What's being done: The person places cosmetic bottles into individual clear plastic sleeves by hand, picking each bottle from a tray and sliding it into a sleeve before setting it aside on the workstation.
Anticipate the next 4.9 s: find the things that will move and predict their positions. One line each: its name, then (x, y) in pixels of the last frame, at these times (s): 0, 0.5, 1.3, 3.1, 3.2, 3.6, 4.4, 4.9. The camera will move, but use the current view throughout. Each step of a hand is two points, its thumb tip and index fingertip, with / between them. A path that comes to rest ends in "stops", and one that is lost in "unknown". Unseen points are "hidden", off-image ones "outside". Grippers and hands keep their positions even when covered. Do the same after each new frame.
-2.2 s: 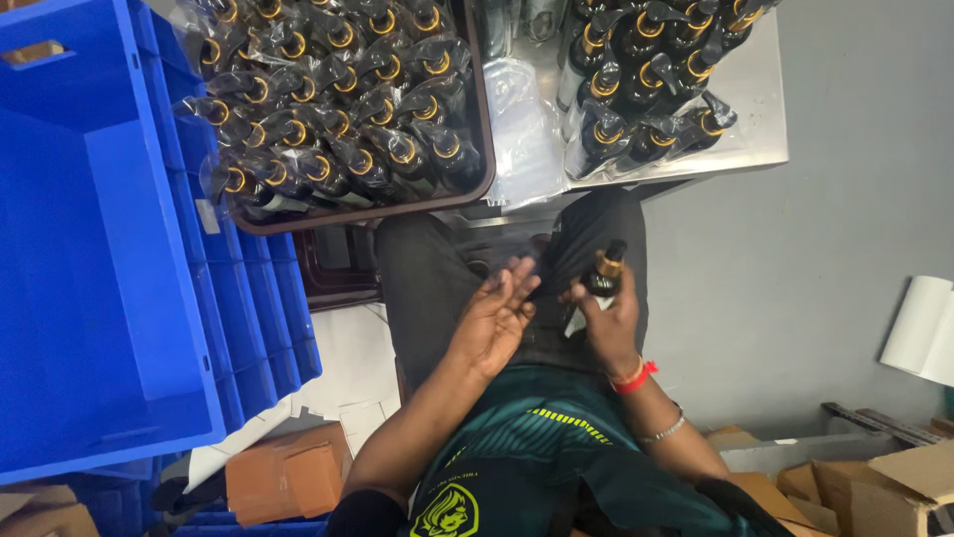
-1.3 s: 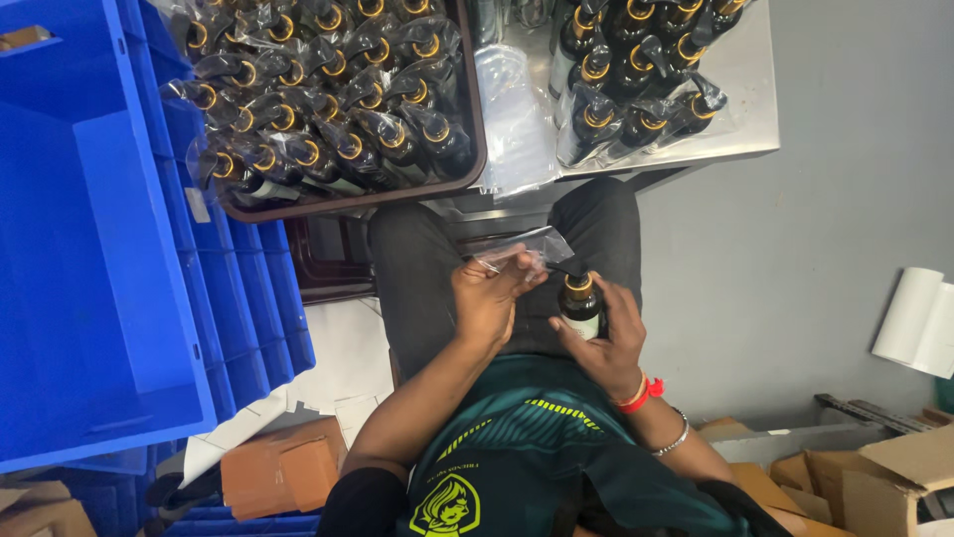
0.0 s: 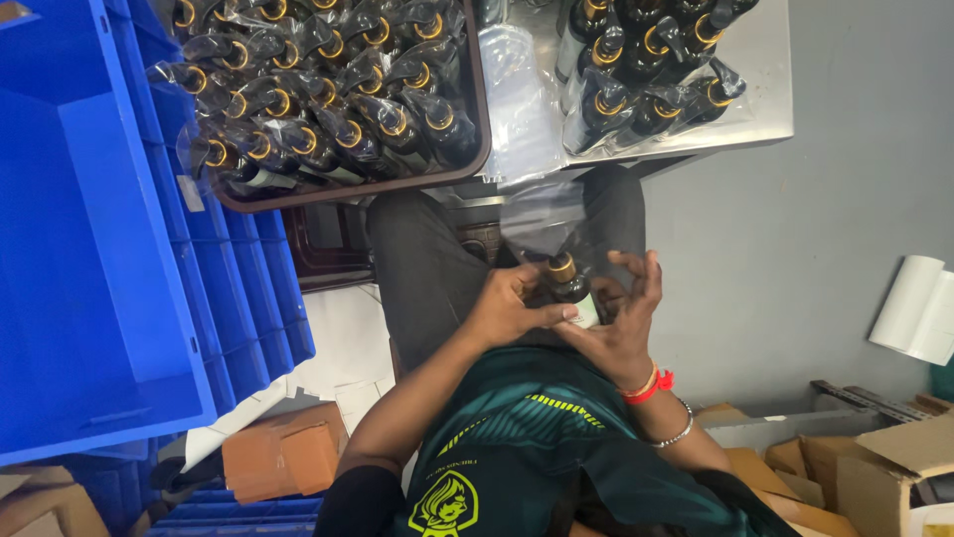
dark pump bottle with gold collar: (572, 292) (554, 290) (552, 301) hidden hidden hidden hidden hidden
clear plastic sleeve: (549, 231) (545, 239) (543, 282) hidden hidden hidden hidden hidden
sleeved dark pump bottle: (702, 104) (702, 104) (702, 104) (702, 104) (702, 104) (702, 104) (702, 104) (746, 79)
left hand: (569, 314)/(572, 279) (552, 308)/(554, 294) (516, 246)/(510, 213) unknown
right hand: (552, 320)/(647, 256) (556, 343)/(588, 299) (587, 347)/(577, 339) (581, 278)/(593, 254) (580, 266)/(592, 241) (592, 219)/(602, 199) (745, 117)/(757, 78) (712, 90)/(757, 59)

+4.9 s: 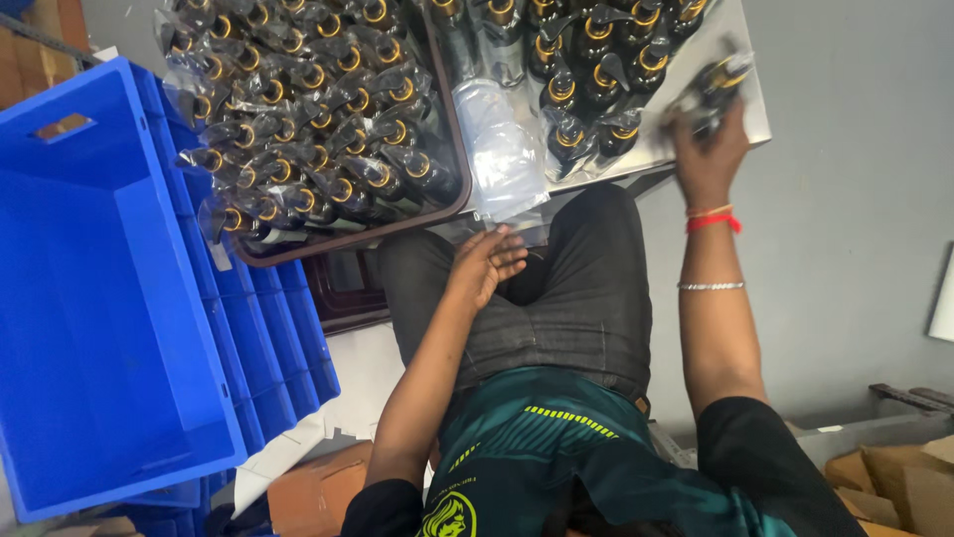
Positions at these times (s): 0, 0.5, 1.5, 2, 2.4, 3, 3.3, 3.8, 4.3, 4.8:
sleeved dark pump bottle: (707, 100) (733, 57) (744, 40) stops
sleeved dark pump bottle: (616, 137) (616, 137) (707, 101) (710, 91) stops
sleeved dark pump bottle: (566, 146) (566, 146) (566, 146) (566, 146) (628, 163) (677, 129) stops
dark pump bottle with gold collar: (558, 98) (558, 98) (558, 98) (558, 98) (558, 98) (558, 98) (558, 98) (564, 142) (600, 277) (581, 305)
clear plastic sleeve: (514, 230) (519, 236) (518, 234) (521, 234) (520, 234) (521, 228) (529, 246) (533, 287) (524, 246) (539, 258)
left hand: (501, 229)/(507, 231) (504, 228)/(512, 227) (504, 228)/(512, 224) (506, 228)/(514, 228) (504, 224)/(514, 228) (500, 218)/(503, 216) (517, 257)/(522, 248) (515, 291)/(519, 285) (510, 258)/(512, 244) (523, 268)/(523, 253)
right hand: (679, 112)/(716, 79) (688, 110)/(761, 69) (668, 131)/(722, 103) (549, 186)/(591, 154) (597, 170)/(636, 159) (614, 183)/(661, 164) (564, 160)/(602, 131) (538, 137)/(580, 119) (577, 291)/(617, 253) (563, 321)/(596, 274)

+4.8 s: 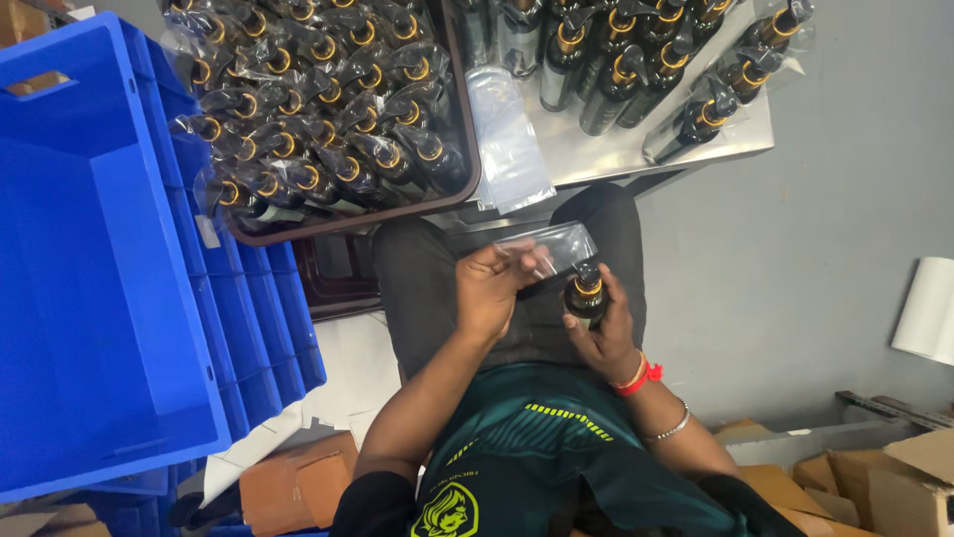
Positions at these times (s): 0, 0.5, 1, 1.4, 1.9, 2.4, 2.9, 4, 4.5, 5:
dark pump bottle with gold collar: (586, 300) (577, 312) (575, 320) (570, 312) (544, 292) (574, 281) (650, 272) (785, 101) stops
clear plastic sleeve: (547, 251) (556, 272) (556, 285) (539, 269) (522, 255) (572, 251) (666, 267) (801, 93) stops
left hand: (532, 260)/(532, 245) (564, 313)/(566, 272) (553, 330)/(562, 283) (561, 334)/(563, 302) (534, 276)/(536, 266) (581, 341)/(579, 319) (588, 331)/(579, 248) (578, 311)/(567, 254) (565, 301)/(555, 264) (510, 227)/(536, 219)
right hand: (567, 315)/(603, 269) (551, 336)/(613, 257) (549, 349)/(633, 263) (546, 350)/(639, 262) (555, 366)/(570, 283) (577, 336)/(580, 298) (624, 288)/(641, 263) (670, 187)/(697, 181) (548, 208)/(534, 191) (542, 203)/(544, 196)

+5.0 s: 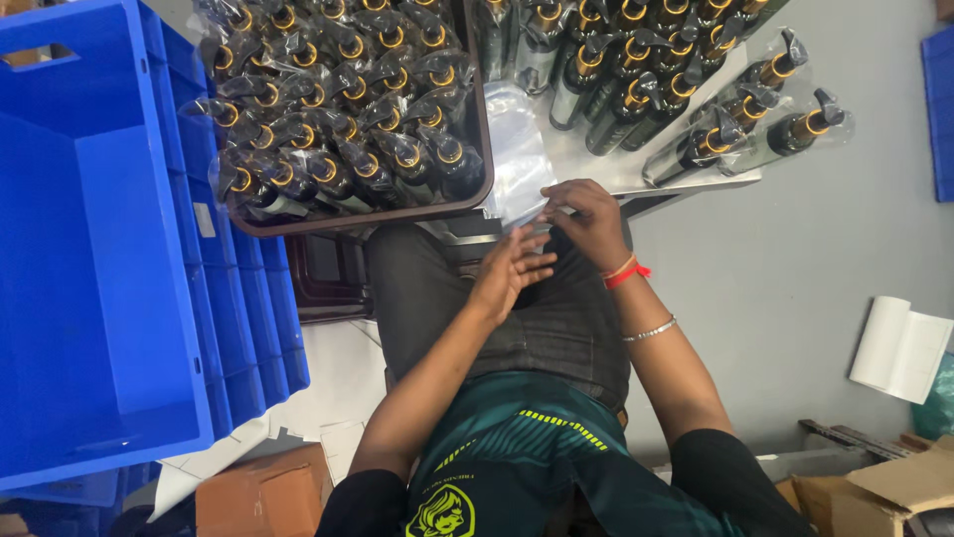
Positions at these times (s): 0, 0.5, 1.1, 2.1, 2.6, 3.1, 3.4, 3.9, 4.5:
dark pump bottle with gold collar: (617, 118) (617, 118) (617, 118) (617, 118) (617, 118) (617, 118) (617, 118) (607, 136) (586, 297)
clear plastic sleeve: (526, 213) (544, 227) (594, 220) (567, 249) (505, 262) (498, 237) (508, 267) (528, 269) (526, 244)
left hand: (512, 235)/(534, 229) (519, 227)/(522, 215) (519, 215)/(501, 206) (493, 231)/(504, 218) (475, 250)/(485, 244) (485, 234)/(486, 218) (494, 257)/(481, 229) (526, 274)/(525, 243) (520, 245)/(523, 231)
right hand: (546, 213)/(549, 206) (591, 232)/(592, 230) (635, 263)/(650, 268) (609, 281)/(614, 287) (547, 246)/(559, 223) (513, 178)/(525, 157) (577, 144)/(643, 128) (583, 148)/(632, 130) (570, 314)/(596, 266)

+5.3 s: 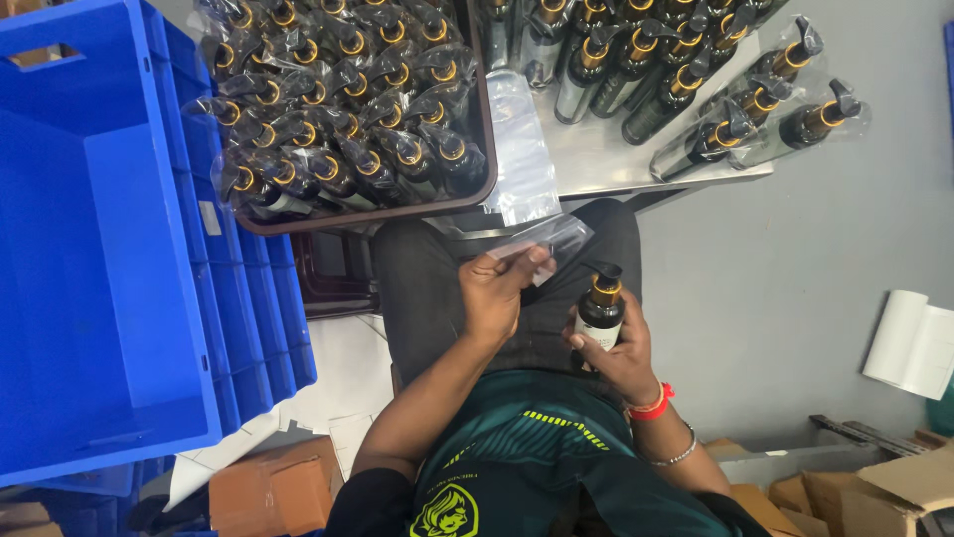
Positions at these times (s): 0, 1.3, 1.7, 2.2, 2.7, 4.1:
dark pump bottle with gold collar: (598, 318) (585, 319) (592, 316) (587, 320) (584, 328) (575, 314)
clear plastic sleeve: (540, 246) (526, 258) (535, 260) (547, 251) (570, 281) (556, 267)
left hand: (538, 254)/(540, 248) (518, 238)/(534, 265) (544, 257)/(549, 259) (535, 267)/(540, 264) (575, 321)/(582, 284) (573, 318)/(576, 303)
right hand: (576, 338)/(597, 282) (559, 335)/(588, 287) (565, 332)/(595, 284) (560, 335)/(590, 287) (561, 349)/(588, 286) (585, 375)/(599, 278)

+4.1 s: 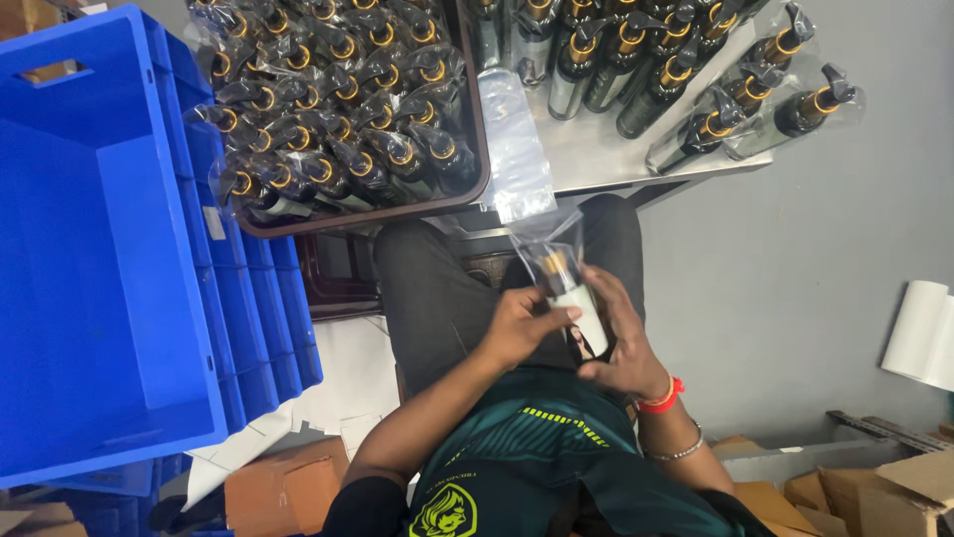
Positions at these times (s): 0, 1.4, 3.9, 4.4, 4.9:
clear plastic sleeve: (555, 264) (568, 285) hidden hidden hidden
left hand: (574, 315)/(577, 300) (535, 253)/(545, 228) unknown
right hand: (584, 372)/(598, 274) (606, 367)/(617, 336) (589, 268)/(588, 255) (584, 262)/(584, 251) (566, 232)/(564, 212)

